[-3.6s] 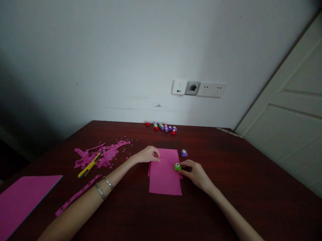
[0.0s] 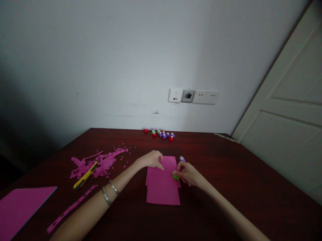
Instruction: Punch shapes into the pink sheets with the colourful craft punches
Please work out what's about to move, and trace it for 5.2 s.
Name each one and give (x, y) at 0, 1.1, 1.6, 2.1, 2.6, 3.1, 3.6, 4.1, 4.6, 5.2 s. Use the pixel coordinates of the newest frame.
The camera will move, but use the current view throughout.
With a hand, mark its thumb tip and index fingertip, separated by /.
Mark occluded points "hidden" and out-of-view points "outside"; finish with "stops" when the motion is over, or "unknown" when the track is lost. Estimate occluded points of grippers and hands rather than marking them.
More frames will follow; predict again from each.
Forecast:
green craft punch: (176, 176) (176, 174) (180, 165) (187, 165) (188, 167) stops
pink paper sheet: (163, 185) (164, 184) (163, 170) (163, 168) (164, 171) stops
left hand: (165, 172)/(162, 164) (158, 169)/(156, 167) (160, 156)/(159, 157) (159, 154)/(158, 155) (158, 158)/(157, 159) (157, 156)/(158, 152) (145, 134)/(144, 131) (148, 134)/(145, 132) (149, 133)/(146, 131) (152, 131)/(150, 130)
right hand: (174, 172)/(179, 171) (177, 176)/(177, 174) (181, 168)/(180, 164) (188, 167)/(188, 164) (189, 170)/(188, 166) (195, 159)/(194, 161) (196, 158)/(197, 164) stops

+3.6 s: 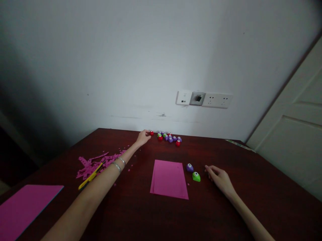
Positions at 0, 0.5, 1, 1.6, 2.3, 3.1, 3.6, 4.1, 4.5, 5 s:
red craft punch: (151, 133) (151, 133) (151, 132) (156, 131) (175, 158) (177, 164) (178, 167) (187, 170) (185, 173) (186, 173)
left hand: (151, 137)/(149, 133) (153, 136)/(150, 135) (154, 135)/(152, 134) (158, 134)/(156, 133) (174, 163)/(174, 155) (177, 168)/(175, 162) (176, 169)/(176, 166) (169, 169)/(167, 162) (163, 173)/(162, 162) (162, 173)/(161, 162)
right hand: (205, 167)/(206, 173) (207, 167)/(208, 173) (207, 167)/(208, 174) (208, 167)/(208, 173) (206, 167)/(207, 175) (178, 167)/(182, 172) (176, 166)/(179, 174) (184, 169)/(186, 175) (185, 175)/(185, 178) (186, 176)/(185, 179)

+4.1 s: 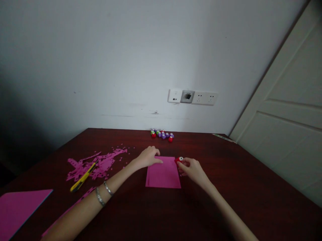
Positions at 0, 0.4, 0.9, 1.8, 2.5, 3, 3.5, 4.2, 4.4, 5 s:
red craft punch: (180, 161) (178, 165) (179, 166) (180, 165) (178, 165) (178, 165) (177, 165) (175, 169) (175, 169) (174, 171)
left hand: (164, 163)/(161, 157) (157, 167)/(156, 158) (156, 168)/(155, 158) (156, 157)/(156, 156) (157, 157)/(156, 157) (157, 157)/(157, 156) (158, 156)/(157, 157) (158, 158)/(157, 158) (158, 158)/(158, 158) (159, 162)/(158, 160)
right hand: (177, 162)/(179, 167) (178, 167)/(178, 170) (179, 168)/(178, 171) (180, 166)/(178, 169) (179, 167)/(177, 168) (178, 167)/(177, 169) (178, 168)/(177, 167) (177, 171)/(175, 172) (177, 171)/(175, 173) (176, 173)/(175, 177)

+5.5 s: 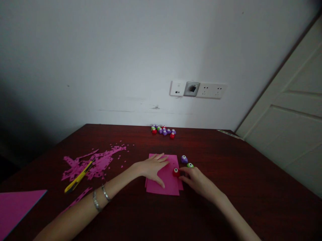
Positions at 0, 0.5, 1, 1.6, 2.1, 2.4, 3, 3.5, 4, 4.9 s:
right hand: (181, 176)/(177, 174) (180, 175)/(176, 173) (180, 176)/(176, 174) (180, 177)/(177, 171) (177, 171)/(176, 173) (176, 168)/(177, 171) stops

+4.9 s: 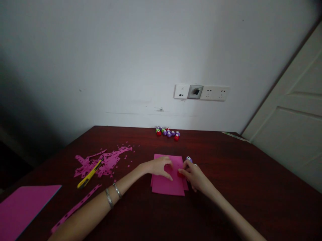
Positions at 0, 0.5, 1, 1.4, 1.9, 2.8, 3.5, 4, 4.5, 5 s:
red craft punch: (180, 173) (180, 174) (181, 173) (181, 172) (181, 173) (182, 167) (183, 167) (183, 167) (194, 159) (201, 163)
left hand: (173, 182)/(173, 170) (173, 183)/(173, 170) (173, 182)/(173, 170) (174, 182)/(173, 170) (173, 176)/(172, 167) (165, 158)/(164, 159) stops
right hand: (180, 169)/(183, 169) (181, 170)/(184, 172) (182, 176)/(182, 174) (183, 175)/(182, 174) (184, 175)/(182, 173) (186, 170)/(182, 167) (186, 171)/(182, 168) (187, 170)/(183, 167) (196, 162)/(194, 159) (202, 165)/(201, 166)

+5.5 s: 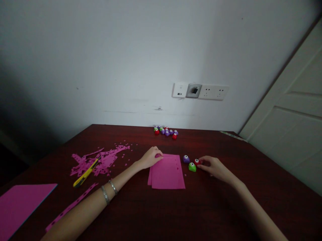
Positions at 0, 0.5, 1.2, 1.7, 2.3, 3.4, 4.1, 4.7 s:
red craft punch: (156, 132) (156, 132) (156, 131) (156, 131) (156, 130) (169, 153) (178, 164) (187, 165)
left hand: (163, 157)/(163, 157) (157, 149)/(159, 148) (159, 134)/(155, 133) (159, 133)/(153, 132) (159, 133)/(155, 133) (170, 157)/(168, 155) (177, 171)/(176, 164) (158, 165)/(157, 155)
right hand: (198, 165)/(197, 163) (204, 155)/(205, 162) (205, 155)/(206, 162) (205, 155)/(206, 162) (205, 155)/(205, 162) (198, 154)/(197, 159) (176, 166)/(178, 167) (187, 168)/(187, 170)

